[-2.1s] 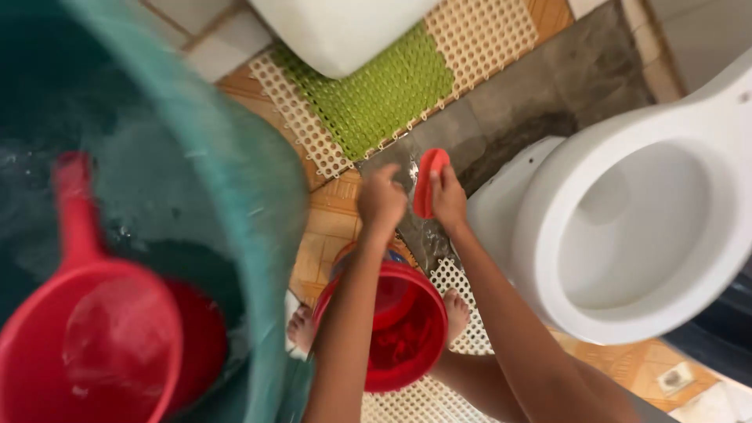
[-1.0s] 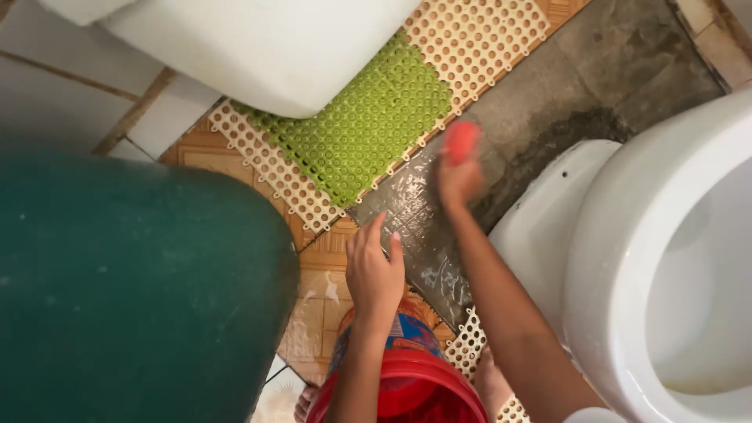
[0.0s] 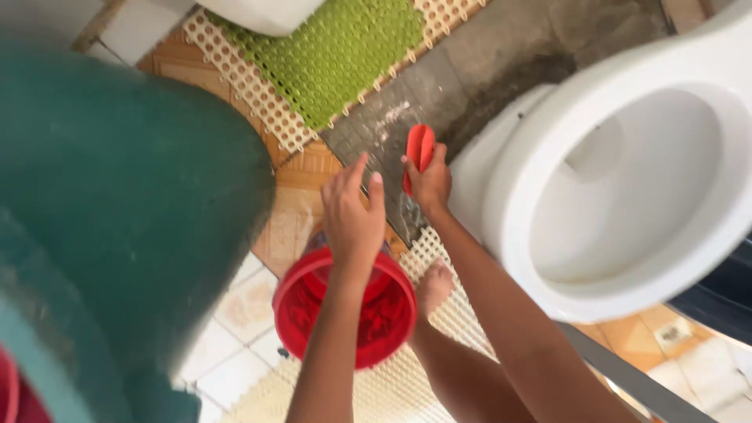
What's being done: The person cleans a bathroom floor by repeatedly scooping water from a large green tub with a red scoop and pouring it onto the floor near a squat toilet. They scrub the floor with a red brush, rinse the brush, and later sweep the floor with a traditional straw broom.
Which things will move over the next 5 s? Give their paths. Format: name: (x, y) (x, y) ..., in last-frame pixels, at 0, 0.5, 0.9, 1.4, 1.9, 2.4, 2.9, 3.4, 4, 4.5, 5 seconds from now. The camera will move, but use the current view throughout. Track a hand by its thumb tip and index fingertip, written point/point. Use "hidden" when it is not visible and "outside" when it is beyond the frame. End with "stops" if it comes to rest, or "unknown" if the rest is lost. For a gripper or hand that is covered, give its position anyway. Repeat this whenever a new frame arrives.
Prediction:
red scrub brush: (418, 155) (423, 174) (453, 143) outside (563, 29) outside outside outside (398, 71) (429, 83) (446, 82)
red bucket with blue label: (344, 303) (343, 285) (373, 245) (415, 80) outside outside outside outside outside stops
left hand: (376, 178)/(366, 155) (358, 234)/(358, 229) (340, 211)/(341, 197) (335, 83)/(326, 73) outside outside outside outside (338, 5)/(346, 7) (339, 45)/(348, 46) (338, 58)/(348, 59)
right hand: (404, 158)/(429, 146) (416, 175)/(433, 172) (454, 144)/(466, 147) (635, 10)/(651, 12) (564, 32)/(577, 40) outside outside outside (398, 73)/(408, 80) (447, 76)/(442, 79) (436, 94)/(460, 89)

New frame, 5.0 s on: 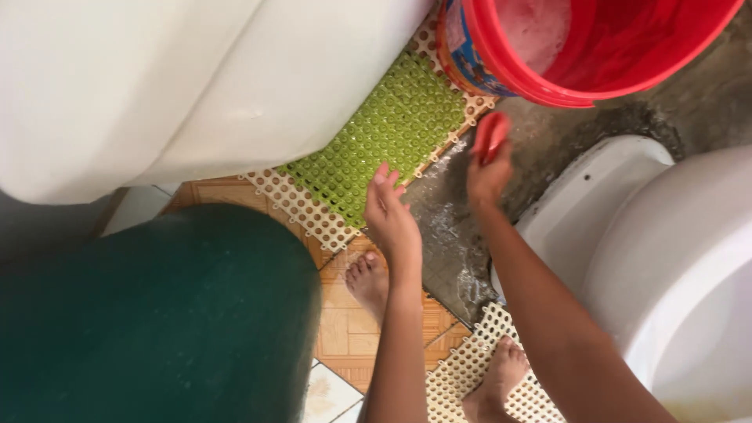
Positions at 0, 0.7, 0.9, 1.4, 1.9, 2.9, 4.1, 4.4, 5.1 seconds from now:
red scrub brush: (490, 139) (489, 160) (516, 150) (506, 168) (531, 154) (511, 141) (427, 194) (282, 206) (252, 186)
left hand: (379, 180)/(388, 167) (406, 166)/(412, 155) (406, 165)/(411, 154) (411, 165)/(417, 154) (418, 157)/(424, 151) (398, 164)/(405, 155) (387, 301)/(400, 251) (305, 345)/(315, 270) outside/(244, 337)
right hand: (480, 153)/(508, 144) (477, 164)/(500, 163) (487, 151)/(519, 152) (485, 173)/(514, 172) (495, 150)/(523, 154) (497, 138)/(515, 134) (426, 211)/(425, 206) (318, 213)/(317, 213) (304, 181)/(269, 179)

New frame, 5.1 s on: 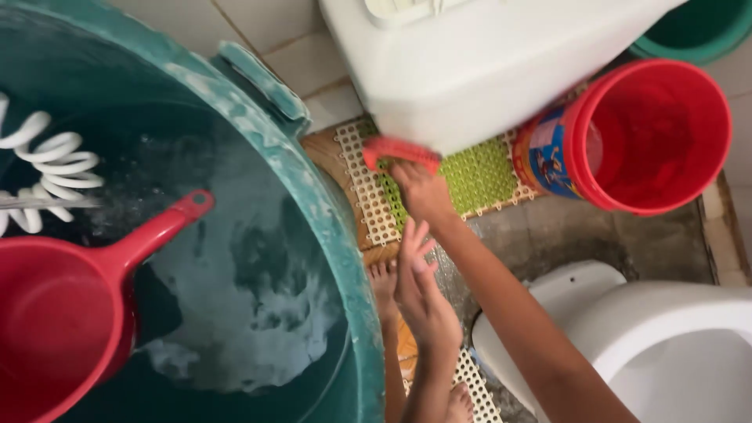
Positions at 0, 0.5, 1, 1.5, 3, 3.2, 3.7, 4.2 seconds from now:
red scrub brush: (401, 155) (399, 164) (399, 156) (579, 130) (692, 152) stops
red water scoop: (49, 325) (49, 325) (49, 325) (49, 325) (49, 325) (49, 325) (49, 325) (119, 335)
left hand: (409, 258)/(406, 220) (413, 264)/(410, 223) (450, 264)/(444, 224) (477, 260)/(465, 222) (509, 360)/(501, 309) outside/(455, 406) outside outside
right hand: (407, 173)/(390, 160) (397, 181)/(381, 167) (405, 181)/(382, 166) (553, 163)/(552, 168) (589, 329)/(582, 344) (555, 398)/(542, 375) (131, 343)/(121, 300) (163, 358)/(221, 317)

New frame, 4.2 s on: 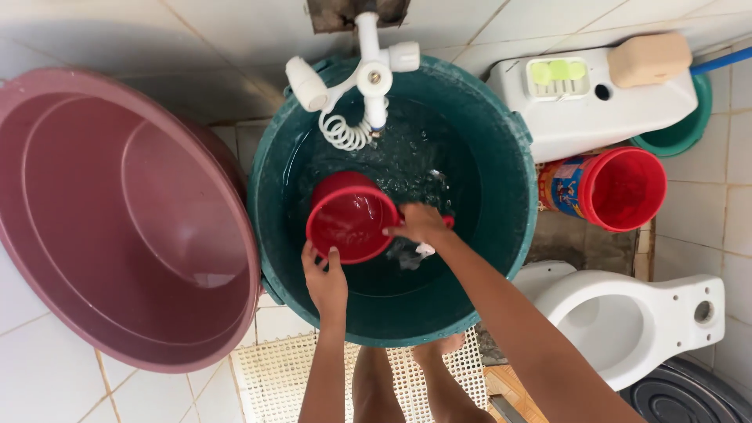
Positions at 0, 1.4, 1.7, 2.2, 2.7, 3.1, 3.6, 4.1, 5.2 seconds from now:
red water scoop: (351, 220) outside outside outside outside outside (656, 254) (468, 198) (409, 219)
left hand: (334, 249)/(310, 240) (604, 264)/(601, 253) (612, 264)/(604, 252) (613, 244)/(617, 247) (635, 155)/(607, 147) (579, 208)/(562, 203) (519, 240)/(525, 249) (388, 222)/(398, 222) (591, 363)/(582, 358)
right hand: (383, 236)/(402, 225) outside outside outside outside (750, 352)/outside (682, 374)/(701, 368) (541, 332)/(541, 296) outside

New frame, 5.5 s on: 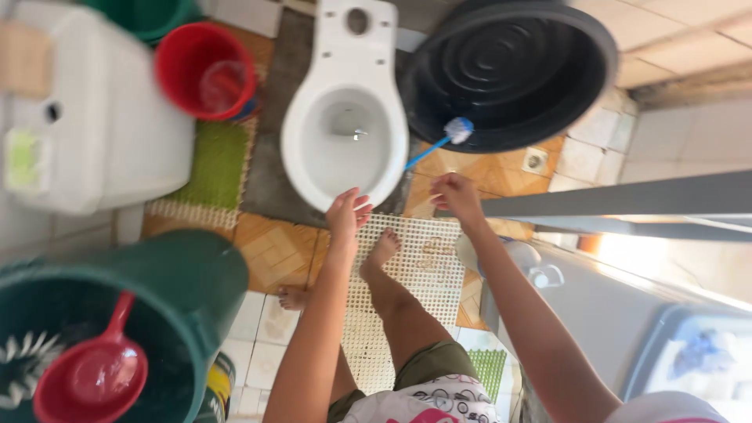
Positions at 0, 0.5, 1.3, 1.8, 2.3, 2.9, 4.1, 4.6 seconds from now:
blue-handled toilet brush: (431, 149) (431, 149) (430, 161) (435, 171) (455, 165) (357, 150) (198, 106) (192, 103)
left hand: (355, 193)/(356, 191) (392, 167)/(393, 165) (376, 117)/(380, 117) (373, 114)/(379, 113) (378, 103)/(384, 103) (270, 137)/(277, 130) (231, 142)/(226, 142) (256, 135)/(262, 136)
right hand: (435, 184)/(434, 184) (430, 191)/(430, 197) (421, 162)/(421, 166) (439, 158)/(435, 163) (450, 159)/(451, 156) (350, 141)/(348, 138) (219, 126)/(231, 125) (284, 101)/(293, 115)

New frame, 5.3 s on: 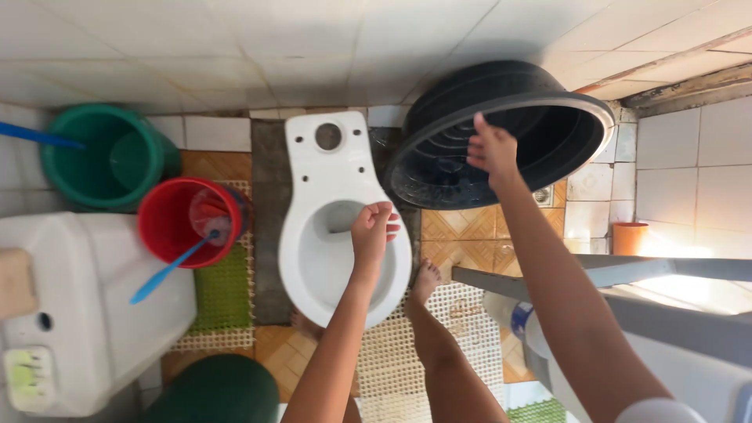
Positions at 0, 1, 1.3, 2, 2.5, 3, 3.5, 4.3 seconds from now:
large black plastic basin: (499, 137) (527, 189) (559, 206) (662, 325) outside hidden hidden hidden
left hand: (388, 207)/(390, 207) (406, 208)/(408, 207) (430, 218)/(434, 213) (561, 233)/(566, 206) unknown
right hand: (476, 115)/(480, 130) (557, 193)/(566, 193) (653, 184)/(624, 202) outside outside unknown

